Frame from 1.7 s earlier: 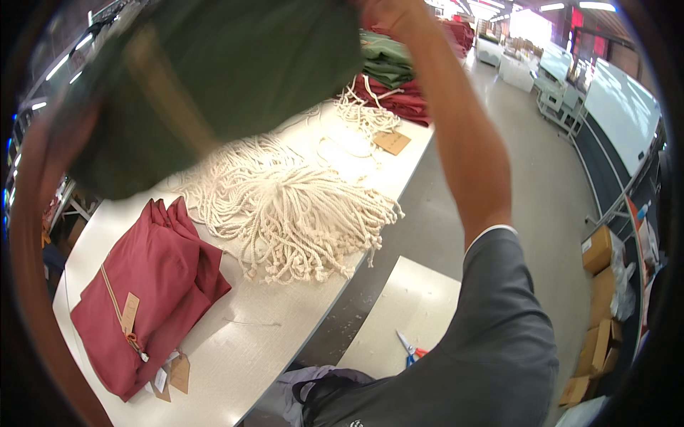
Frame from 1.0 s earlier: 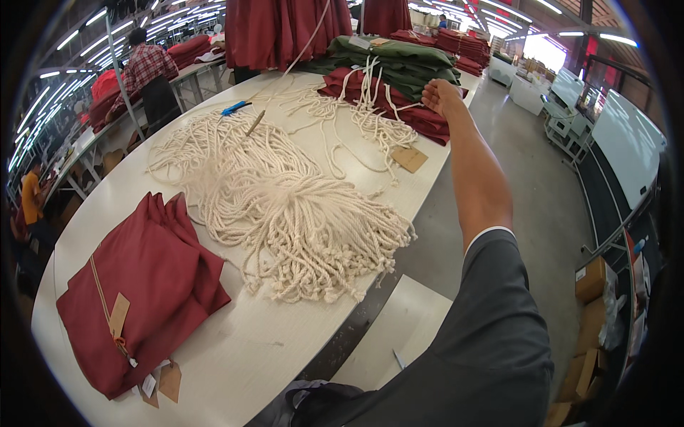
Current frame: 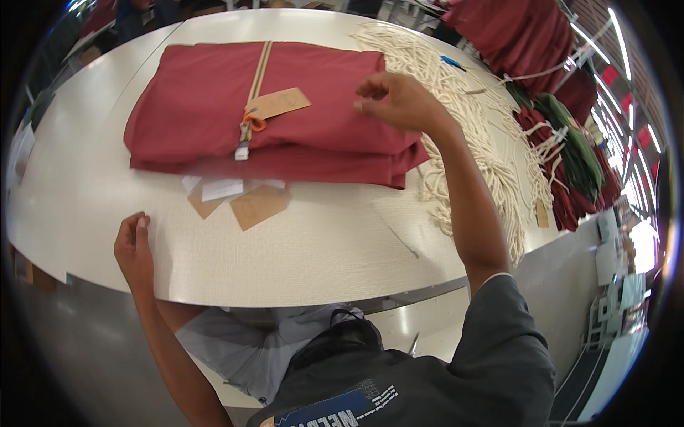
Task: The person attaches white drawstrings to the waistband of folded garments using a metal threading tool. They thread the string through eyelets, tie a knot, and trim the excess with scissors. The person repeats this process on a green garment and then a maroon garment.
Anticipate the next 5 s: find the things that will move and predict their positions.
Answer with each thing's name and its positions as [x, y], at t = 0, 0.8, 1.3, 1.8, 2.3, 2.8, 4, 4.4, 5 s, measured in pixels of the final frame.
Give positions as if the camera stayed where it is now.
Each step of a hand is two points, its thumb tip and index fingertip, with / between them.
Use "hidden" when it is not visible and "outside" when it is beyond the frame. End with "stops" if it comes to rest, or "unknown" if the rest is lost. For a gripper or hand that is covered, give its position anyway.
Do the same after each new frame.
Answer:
maroon hooded garment: [273, 101] [258, 105] [253, 119] [241, 119] [253, 108] [247, 87] [265, 111] [269, 126] [265, 134]
white barcode tag: [222, 189] [222, 189] [221, 185] [210, 133] [248, 100] [240, 79] hidden [256, 99] [256, 99]
left hand: [140, 220]/[142, 215] [143, 218]/[145, 215] [144, 217]/[148, 213] [144, 216]/[149, 214] [143, 217]/[148, 216] [165, 187]/[165, 180] [167, 239]/[165, 225] [188, 352]/[170, 333] [240, 359]/[234, 357]
right hand: [356, 106]/[363, 94] [248, 157]/[223, 123] [239, 182]/[242, 175] [234, 125]/[237, 127] [262, 101]/[266, 92] [252, 83]/[259, 80] [248, 86]/[254, 86] [270, 169]/[280, 166] [321, 316]/[324, 322]

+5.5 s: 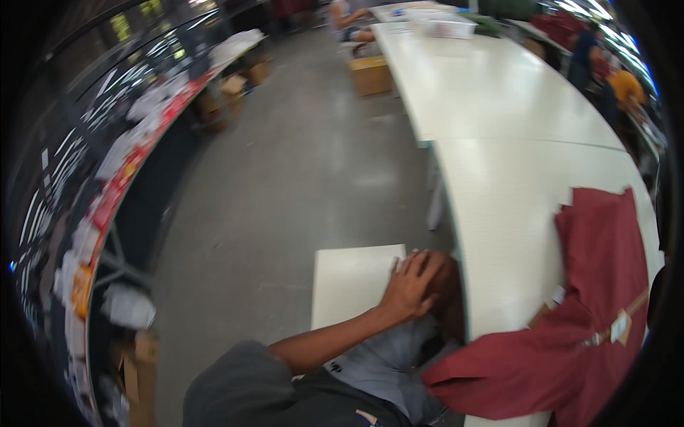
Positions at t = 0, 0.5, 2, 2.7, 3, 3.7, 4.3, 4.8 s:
left hand: [436, 294]/[440, 261] [433, 286]/[426, 249] [476, 372]/[497, 345] [459, 375]/[493, 355] [468, 383]/[492, 380] [480, 422]/[490, 419] outside outside

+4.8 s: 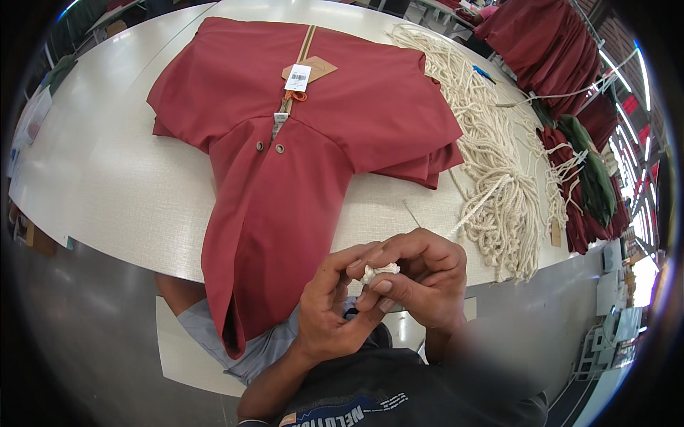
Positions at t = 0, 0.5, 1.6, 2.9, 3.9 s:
white drawstring: [457, 226] [392, 289] [605, 274] [347, 169] [312, 181]
left hand: [382, 301]/[362, 250] [353, 279]/[373, 279] [528, 127]/[553, 162] [328, 255]/[360, 266] [293, 252]/[293, 231]
right hand: [377, 284]/[372, 259] [394, 236]/[391, 244] unknown

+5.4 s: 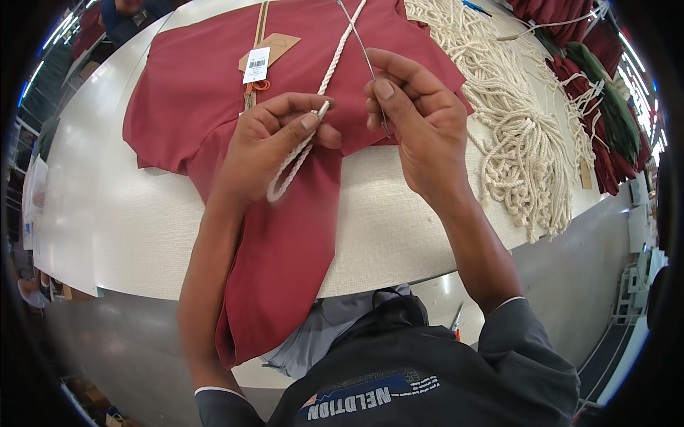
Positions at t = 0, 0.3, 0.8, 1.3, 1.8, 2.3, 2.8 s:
white drawstring: [324, 91] [321, 106] [318, 115] stops
metal threading tool: [366, 59] [384, 84] [366, 109] [364, 111] [359, 118] stops
left hand: [313, 115]/[330, 104] [323, 136]/[338, 116] [323, 144]/[332, 134] [321, 142]/[329, 132] [316, 141]/[324, 140] [318, 146]/[322, 145] [317, 151]/[328, 141]
right hand: [379, 84]/[368, 65] [376, 93]/[369, 88] [361, 113]/[357, 104] [361, 105]/[358, 109] [356, 112]/[353, 116] stops

